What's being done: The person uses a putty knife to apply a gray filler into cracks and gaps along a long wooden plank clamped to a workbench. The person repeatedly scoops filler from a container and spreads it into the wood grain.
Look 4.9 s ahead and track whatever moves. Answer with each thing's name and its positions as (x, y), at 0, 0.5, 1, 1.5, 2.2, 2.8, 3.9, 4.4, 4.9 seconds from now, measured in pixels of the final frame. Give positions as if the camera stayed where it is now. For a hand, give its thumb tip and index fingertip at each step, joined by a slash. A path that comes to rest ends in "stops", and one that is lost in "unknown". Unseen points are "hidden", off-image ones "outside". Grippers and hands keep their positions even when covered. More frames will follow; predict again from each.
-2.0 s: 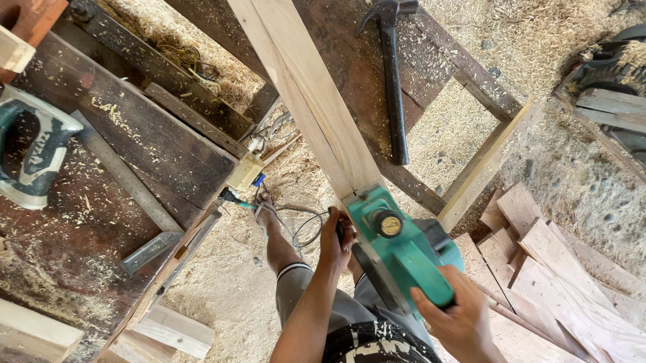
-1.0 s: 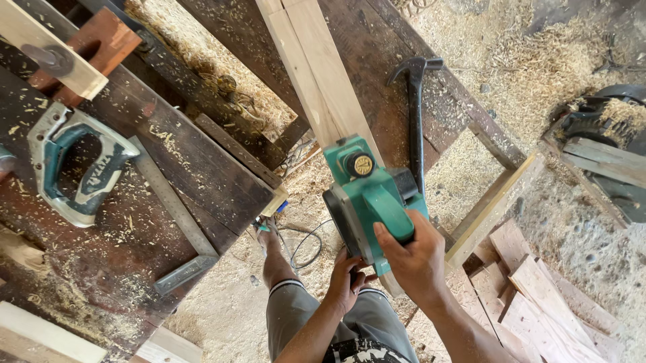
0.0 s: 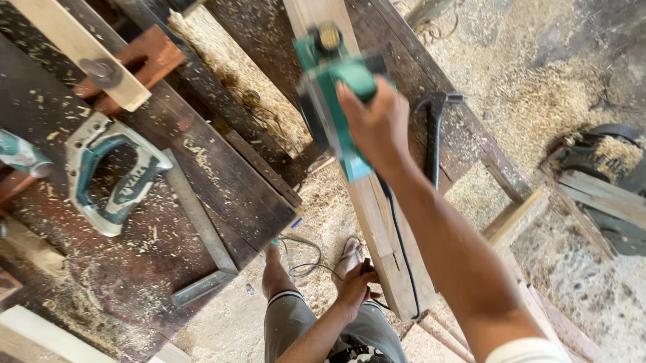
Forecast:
green electric planer: (341, 91) (429, 225) (425, 313) (397, 249) (345, 146) (285, 0) (506, 210) (492, 210) (496, 209)
long cracked wooden plank: (355, 121) (342, 114) (350, 127) (347, 107) (336, 86) (345, 129) (336, 138) (353, 150) (341, 145)
small black marker: (365, 266) (364, 275) (362, 285) (361, 295) (357, 272) (353, 277) (360, 280) (372, 283) (355, 279)
left hand: (376, 276)/(379, 273) (374, 272)/(379, 272) (370, 279)/(373, 276) (368, 275)/(374, 277) (361, 283)/(369, 282) (361, 285)/(364, 287) (385, 284)/(371, 272) (398, 287)/(387, 274) (381, 285)/(368, 267)
right hand: (339, 82)/(347, 91) (444, 246)/(448, 252) (436, 344)/(447, 339) (403, 274)/(413, 271) (349, 151)/(357, 163) outside/(305, 2) (503, 219)/(500, 217) (485, 212)/(486, 213) (493, 239)/(507, 235)

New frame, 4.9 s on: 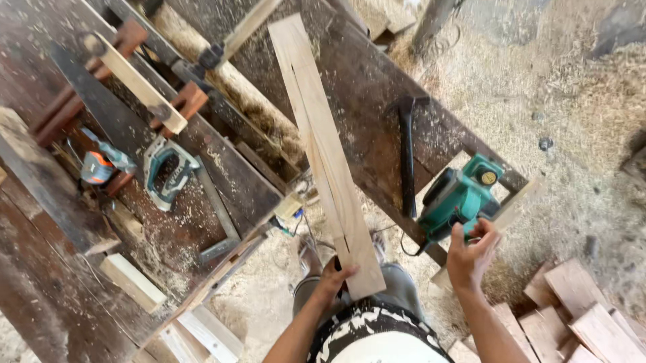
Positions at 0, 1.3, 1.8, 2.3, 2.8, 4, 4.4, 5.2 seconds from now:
long cracked wooden plank: (325, 153) (327, 102) stops
square filler container with handle: hidden outside outside outside (35, 213) (209, 197) (213, 200) (225, 189)
thin metal putty knife: hidden outside outside outside (106, 75) (250, 225) (230, 244) (380, 241)
small black marker: (337, 265) (18, 298) outside outside hidden (183, 250) (169, 255) (352, 166)
left hand: (357, 270)/(353, 258) (28, 285)/(38, 284) outside outside (106, 284)/(89, 284) (199, 249)/(181, 234) (189, 255)/(166, 238) (357, 173)/(361, 148)
right hand: (459, 228)/(477, 225) (172, 241)/(174, 234) outside outside (117, 82)/(110, 81) (271, 232)/(253, 225) (244, 253)/(236, 246) (376, 244)/(372, 227)

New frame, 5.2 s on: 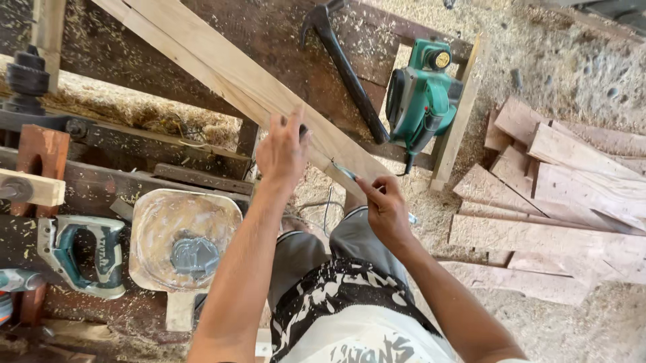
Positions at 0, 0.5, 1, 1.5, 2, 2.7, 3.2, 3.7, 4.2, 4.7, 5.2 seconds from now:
thin metal putty knife: (371, 189) (373, 195) (372, 190) (373, 186) (357, 190) (373, 187) (378, 182) (370, 192) (367, 191) (371, 186) (354, 195)
small black marker: (302, 130) (312, 118) (314, 118) (314, 119) (314, 118) (312, 119) (312, 116) (313, 114) (313, 115) (313, 121) (295, 114)
left hand: (310, 135)/(299, 105) (313, 129)/(289, 86) (313, 131)/(290, 89) (312, 132)/(290, 95) (310, 134)/(295, 114) (300, 125)/(292, 105) (308, 128)/(293, 110) (298, 124)/(292, 106) (300, 122)/(291, 112) (301, 123)/(291, 107) (305, 125)/(288, 106)
right hand: (368, 193)/(356, 179) (366, 198)/(354, 182) (372, 195)/(360, 179) (369, 189)/(358, 172) (361, 198)/(349, 185) (374, 193)/(367, 181) (375, 185)/(363, 172) (367, 201)/(356, 186) (364, 195)/(352, 179) (365, 188)/(352, 176) (360, 204)/(349, 190)

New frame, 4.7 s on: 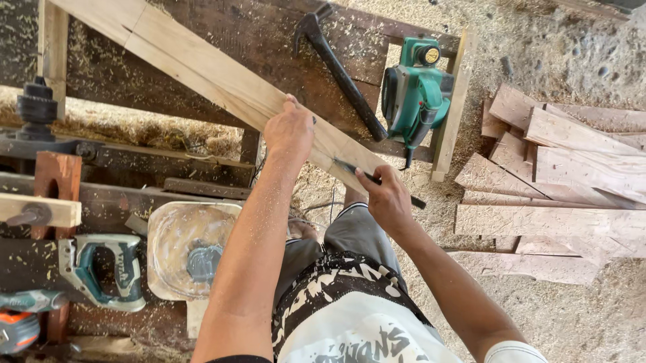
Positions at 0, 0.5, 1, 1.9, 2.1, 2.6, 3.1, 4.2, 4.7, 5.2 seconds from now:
thin metal putty knife: (376, 180) (359, 189) (252, 260) (245, 269) (239, 267) (198, 60) (163, 47) (171, 48) (177, 53) (166, 47)
small black marker: (314, 120) (295, 115) (181, 336) (214, 323) (205, 332) (105, 119) (126, 36) stops
left hand: (301, 123)/(290, 107) (306, 124)/(288, 107) (200, 318)/(179, 310) (224, 309)/(193, 314) (224, 315)/(183, 320) (112, 113)/(99, 95) (106, 48)/(106, 11) (111, 52)/(105, 12) stops
right hand: (370, 183)/(356, 172) (366, 199)/(354, 186) (275, 260)/(247, 262) (261, 269)/(241, 269) (258, 258)/(237, 262) (215, 79)/(199, 60) (179, 60)/(164, 48) (186, 64)/(170, 50) (195, 60)/(185, 58) (192, 60)/(171, 51)

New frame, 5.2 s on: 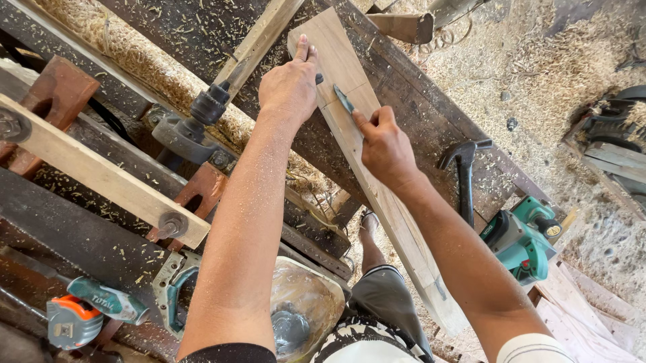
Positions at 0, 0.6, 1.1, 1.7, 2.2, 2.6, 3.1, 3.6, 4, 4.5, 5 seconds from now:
square filler container with handle: (299, 308) (299, 308) (299, 308) (299, 308) (290, 314) (286, 308) (298, 310) stops
thin metal putty knife: (351, 109) (356, 97) (367, 100) (364, 202) (350, 317) (332, 311) (395, 192) (342, 105) (335, 104) (341, 101) (336, 103)
small black marker: (319, 78) (317, 82) (315, 82) (304, 93) (274, 277) (268, 270) (279, 180) (308, 85) stops
left hand: (291, 83)/(309, 43) (291, 84)/(308, 47) (285, 86)/(306, 49) (284, 100)/(302, 67) (266, 289)/(262, 275) (249, 284)/(253, 280) (266, 186)/(278, 152) (283, 93)/(299, 54) stops
right hand: (368, 133)/(353, 114) (378, 114)/(359, 98) (371, 111)/(368, 103) (383, 211)/(370, 201) (353, 329)/(334, 323) (355, 321)/(331, 322) (406, 213)/(401, 199) (350, 122)/(346, 107) (344, 125)/(337, 113) (351, 118)/(344, 102) (344, 123)/(336, 109)

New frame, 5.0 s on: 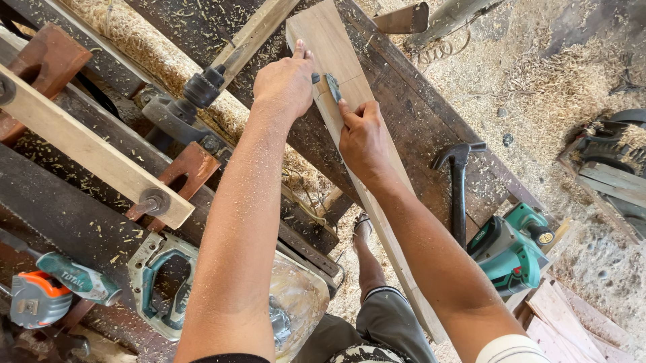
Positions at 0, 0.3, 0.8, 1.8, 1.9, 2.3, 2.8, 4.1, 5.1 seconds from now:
thin metal putty knife: (338, 97) (358, 99) (364, 106) (350, 115) (347, 118) (346, 107) (349, 105) (352, 136) (362, 72)
left hand: (289, 79)/(304, 49) (288, 80)/(307, 53) (288, 79)/(301, 42) (293, 78)/(306, 45) (292, 78)/(307, 48) (291, 80)/(307, 49) (293, 79)/(310, 54) (289, 75)/(297, 37) (285, 80)/(298, 55)
right hand: (345, 117)/(339, 103) (372, 113)/(361, 104) (385, 111)/(365, 109) (358, 144)/(352, 121) (358, 144)/(349, 125) (353, 132)/(346, 112) (357, 136)/(348, 115) (364, 152)/(354, 136) (371, 72)/(347, 79)

